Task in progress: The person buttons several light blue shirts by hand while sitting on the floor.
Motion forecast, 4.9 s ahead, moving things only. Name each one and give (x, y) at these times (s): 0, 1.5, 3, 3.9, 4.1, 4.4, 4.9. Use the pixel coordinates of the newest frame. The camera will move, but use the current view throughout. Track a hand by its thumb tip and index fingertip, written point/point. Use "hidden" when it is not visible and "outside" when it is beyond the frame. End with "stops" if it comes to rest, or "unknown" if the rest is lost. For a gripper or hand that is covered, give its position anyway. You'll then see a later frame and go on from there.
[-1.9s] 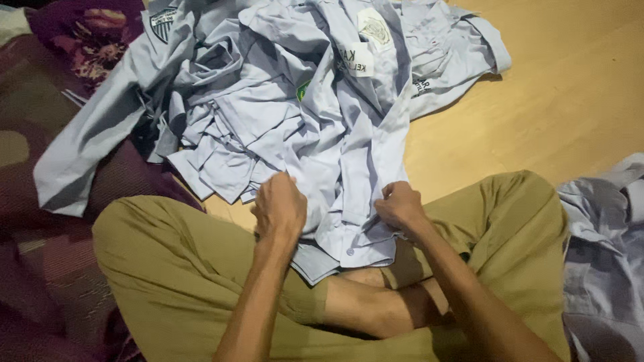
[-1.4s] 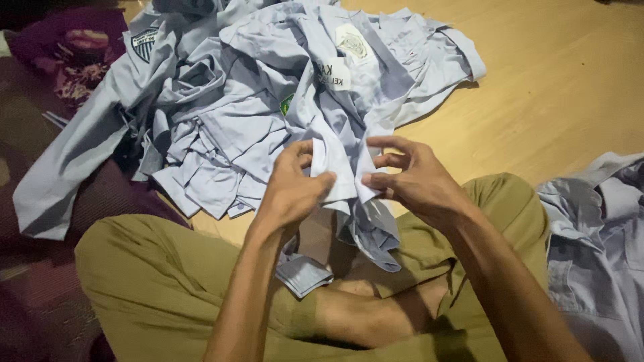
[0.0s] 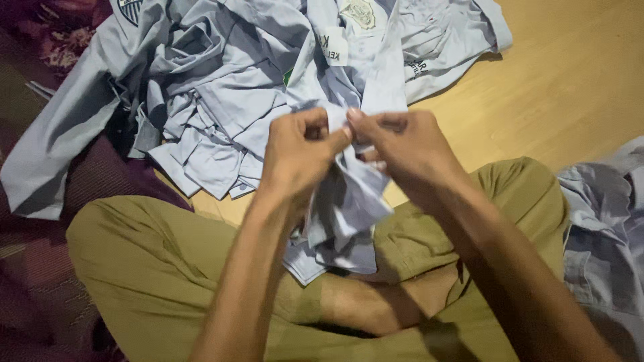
light blue shirt with white crest and name tag: (340, 96) (346, 125) stops
left hand: (348, 132)/(328, 147) (354, 187)/(352, 180) (365, 167)/(357, 167) (376, 164)/(378, 170) stops
right hand: (349, 112)/(348, 132) (408, 177)/(407, 180) (382, 168)/(381, 180) (396, 152)/(394, 164) (392, 159)/(387, 166) (390, 155)/(379, 167) (384, 154)/(383, 166)

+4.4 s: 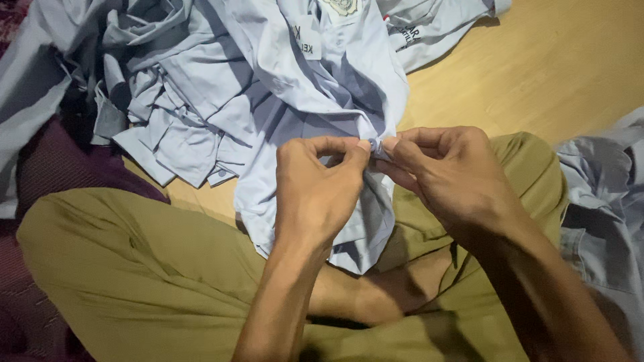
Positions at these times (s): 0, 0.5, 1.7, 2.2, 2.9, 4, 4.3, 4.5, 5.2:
left hand: (365, 143)/(370, 151) (361, 145)/(365, 152) (356, 141)/(363, 153) (358, 146)/(362, 155) (356, 143)/(367, 154) (339, 118)/(348, 124) (352, 126)/(359, 132) (347, 126)/(352, 132) (349, 138)/(353, 145)
right hand: (381, 138)/(368, 152) (373, 137)/(372, 150) (387, 138)/(376, 147) (378, 155)/(371, 154) (368, 154)/(373, 163) (353, 128)/(354, 135) (367, 135)/(370, 143) (367, 133)/(366, 141) (368, 139)/(372, 151)

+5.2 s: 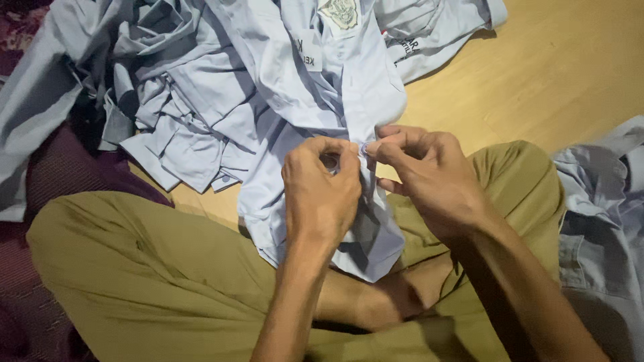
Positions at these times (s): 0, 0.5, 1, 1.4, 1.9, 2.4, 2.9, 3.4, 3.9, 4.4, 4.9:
light blue shirt with white crest and name tag: (326, 103) (326, 104) (326, 104) (324, 103) (323, 104) (326, 103) (333, 111) (328, 115) stops
left hand: (350, 145)/(354, 151) (348, 145)/(353, 149) (355, 154)/(362, 151) (364, 187)/(370, 158) (348, 127)/(338, 132) (344, 116)/(337, 128) (365, 151)/(350, 168) (352, 146)/(328, 152) (347, 139)/(346, 137) (345, 148)/(347, 140) (348, 157)/(342, 139)
right hand: (368, 146)/(372, 157) (362, 140)/(372, 146) (368, 151)/(370, 155) (356, 123)/(371, 135) (363, 136)/(371, 140) (365, 132)/(370, 137) (358, 182)/(389, 181) (354, 160)/(379, 173) (364, 131)/(372, 149) (357, 140)/(369, 159) (360, 148)/(367, 156)

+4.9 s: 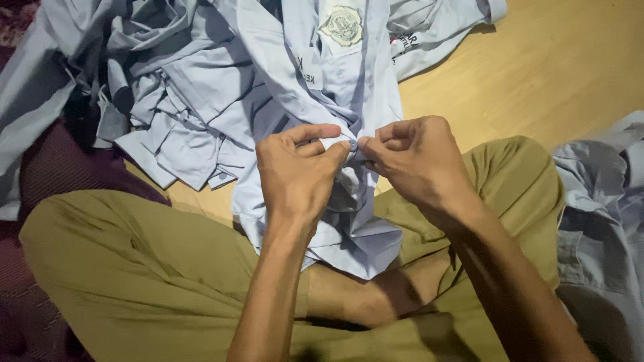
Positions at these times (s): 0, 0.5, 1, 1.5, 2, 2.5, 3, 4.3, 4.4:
left hand: (347, 153)/(341, 135) (345, 152)/(340, 135) (342, 152)/(338, 136) (346, 157)/(344, 145) (338, 146)/(345, 152) (345, 139)/(352, 145) (344, 144)/(347, 150) (346, 160)/(342, 147) (347, 160)/(342, 148)
right hand: (359, 144)/(366, 153) (361, 142)/(362, 147) (365, 146)/(355, 147) (350, 156)/(356, 155) (346, 156)/(350, 150) (356, 143)/(354, 147) (355, 151)/(356, 155) (356, 153)/(359, 143) (354, 155)/(355, 141)

